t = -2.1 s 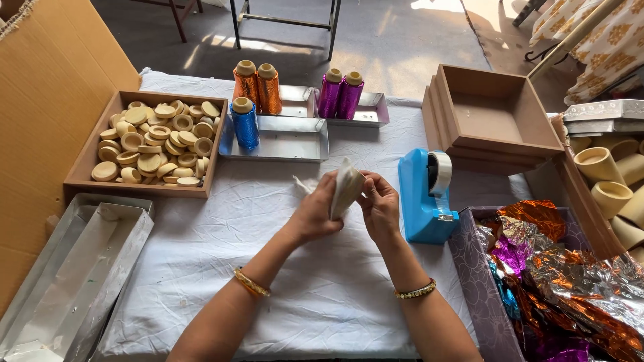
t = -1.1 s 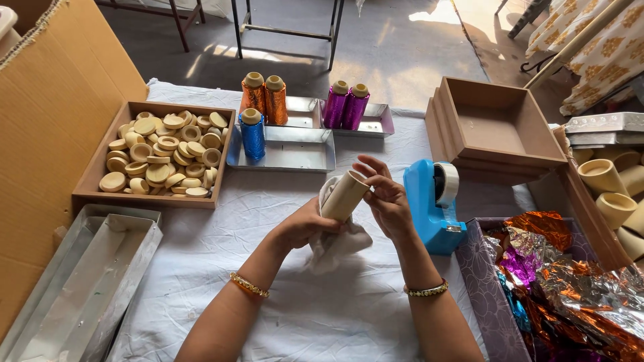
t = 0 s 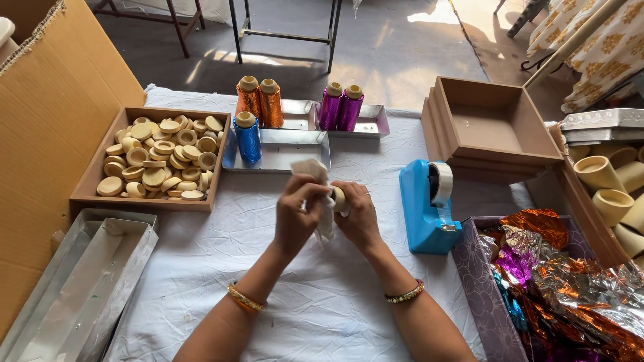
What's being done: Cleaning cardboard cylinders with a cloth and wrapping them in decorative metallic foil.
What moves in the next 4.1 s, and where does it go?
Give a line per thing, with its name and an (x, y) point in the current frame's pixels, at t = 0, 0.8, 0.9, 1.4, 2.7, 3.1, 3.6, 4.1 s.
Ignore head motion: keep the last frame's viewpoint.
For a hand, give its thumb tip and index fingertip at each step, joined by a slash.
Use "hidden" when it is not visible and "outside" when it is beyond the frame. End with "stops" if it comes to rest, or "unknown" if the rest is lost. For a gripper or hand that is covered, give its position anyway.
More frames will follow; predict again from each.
white cloth rag: (318, 196) (322, 188) (314, 190) (321, 189) (307, 213) (306, 215) (293, 195) (305, 223)
cardboard cylinder: (340, 198) (342, 197) (339, 198) (341, 203) (327, 196) (325, 198) (342, 189) (335, 193)
left hand: (319, 192)/(324, 188) (330, 208)/(337, 201) (326, 204)/(331, 190) (323, 209)/(326, 199) (297, 187)/(309, 178) (323, 223)/(327, 176) (310, 207)/(295, 205) (310, 271)/(316, 233)
right hand: (333, 206)/(335, 184) (338, 201)/(340, 184) (343, 199)/(340, 184) (343, 203)/(340, 189) (323, 203)/(331, 189) (337, 202)/(340, 197) (333, 199)/(353, 183) (324, 209)/(335, 183)

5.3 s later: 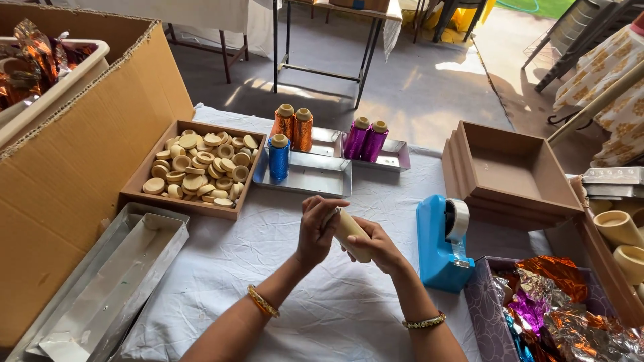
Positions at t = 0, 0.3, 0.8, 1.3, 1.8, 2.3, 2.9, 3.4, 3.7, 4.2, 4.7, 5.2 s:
white cloth rag: (332, 216) (328, 215) (351, 224) (344, 229) (336, 233) (319, 211) (313, 221) (306, 232) (306, 232) (312, 228) (306, 224) (307, 225)
cardboard cylinder: (352, 234) (352, 222) (364, 217) (355, 226) (351, 229) (368, 217) stops
left hand: (335, 209)/(342, 197) (324, 198)/(331, 189) (363, 225)/(361, 192) (355, 248)/(363, 197) (357, 257)/(360, 220) (339, 220)/(322, 204) (340, 243)/(331, 209) (200, 301)/(187, 234) (80, 330)/(30, 264) (226, 191)/(235, 158) (249, 172)/(250, 164) (237, 171)/(239, 167)
right hand: (347, 240)/(337, 223) (344, 236)/(355, 206) (360, 231)/(368, 218) (357, 234)/(364, 230) (346, 239)/(357, 233) (353, 226)/(370, 203) (372, 227)/(388, 209) (337, 254)/(341, 262) (331, 260)/(316, 247) (301, 274)/(291, 241) (291, 265)/(289, 239) (292, 265)/(290, 239)

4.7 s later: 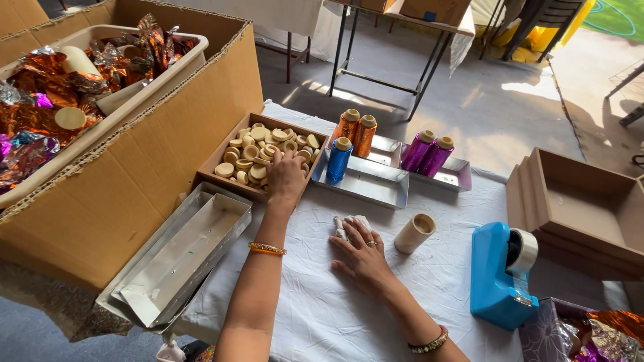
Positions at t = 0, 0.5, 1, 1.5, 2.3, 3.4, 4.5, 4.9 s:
orange and silver foil sheet: outside outside outside outside outside (401, 268) (378, 283) (381, 269)
left hand: (302, 168)/(303, 161) (291, 166)/(293, 163) (288, 165)/(292, 162) unknown
right hand: (331, 264)/(331, 239) (331, 264)/(332, 239) (528, 291)/(535, 255) outside outside (435, 263)/(433, 261) (393, 305)/(379, 278) (388, 298)/(379, 276)

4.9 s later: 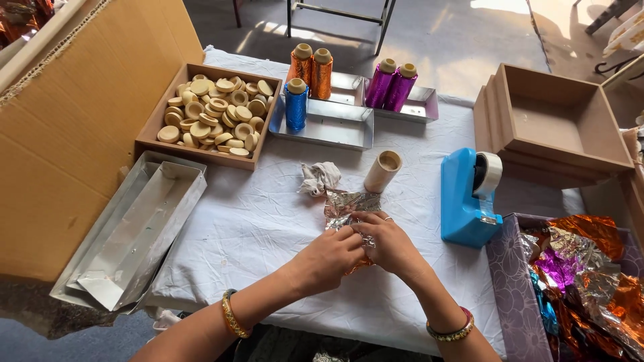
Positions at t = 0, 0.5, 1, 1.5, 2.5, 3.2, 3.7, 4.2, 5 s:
cardboard cylinder: (381, 172) (381, 172) (385, 173) (386, 190) (369, 229) (369, 226) (365, 225) (367, 233) (370, 225)
orange and silver foil sheet: (352, 221) (355, 239) (362, 237) (359, 229) (365, 213) (366, 203) (365, 206) (364, 209) (364, 223)
left hand: (348, 266)/(355, 259) (361, 285)/(363, 278) (354, 279)/(367, 227) (356, 263)/(364, 210) (340, 292)/(374, 225) (354, 231)/(346, 223) (353, 220)/(350, 210) (361, 241)/(361, 223) (354, 237)/(365, 214)
right hand: (361, 248)/(350, 228) (361, 256)/(353, 234) (384, 192)/(398, 165) (378, 205)/(389, 172) (378, 281)/(379, 225) (387, 236)/(393, 236) (387, 231)/(394, 228) (385, 232)/(386, 220) (381, 203)/(379, 194)

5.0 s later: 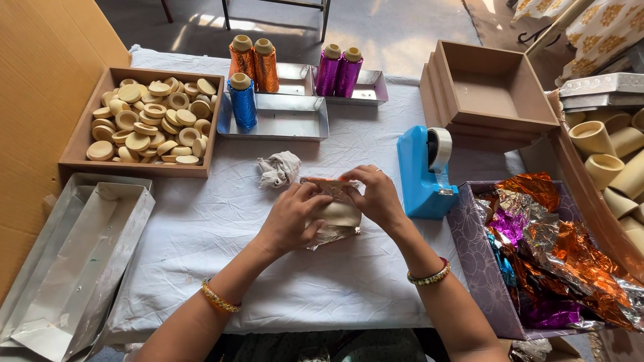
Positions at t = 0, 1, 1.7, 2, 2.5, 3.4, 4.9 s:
cardboard cylinder: (337, 212) (338, 185) (337, 190) (336, 190) (336, 184) (337, 182) (340, 186)
left hand: (324, 226)/(331, 202) (332, 176)/(333, 168) (331, 187)/(330, 167) (332, 185)/(329, 177) (330, 194)/(329, 174) (332, 194)/(335, 180) (334, 202)/(339, 176)
right hand: (345, 189)/(342, 180) (352, 170)/(346, 166) (359, 179)/(349, 175) (355, 183)/(349, 177) (352, 191)/(347, 174) (353, 191)/(351, 178) (350, 194)/(345, 177)

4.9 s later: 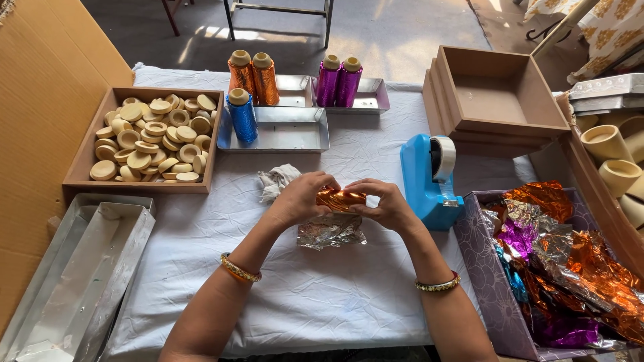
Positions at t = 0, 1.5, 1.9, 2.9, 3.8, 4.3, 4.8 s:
cardboard cylinder: (340, 201) (345, 214) (343, 216) (341, 216) (334, 203) (332, 204) (338, 211)
orange and silver foil sheet: (334, 218) (342, 226) (340, 228) (342, 228) (338, 205) (337, 207) (343, 207)
left hand: (334, 218)/(338, 191) (333, 222)/(342, 196) (331, 223)/(346, 194) (335, 224)/(348, 202) (340, 210)/(333, 178) (326, 215)/(333, 186) (320, 208)/(339, 195)
right hand: (350, 209)/(344, 193) (356, 226)/(347, 200) (356, 228)/(347, 201) (355, 230)/(346, 212) (347, 203)/(342, 192) (334, 223)/(340, 191) (354, 196)/(360, 186)

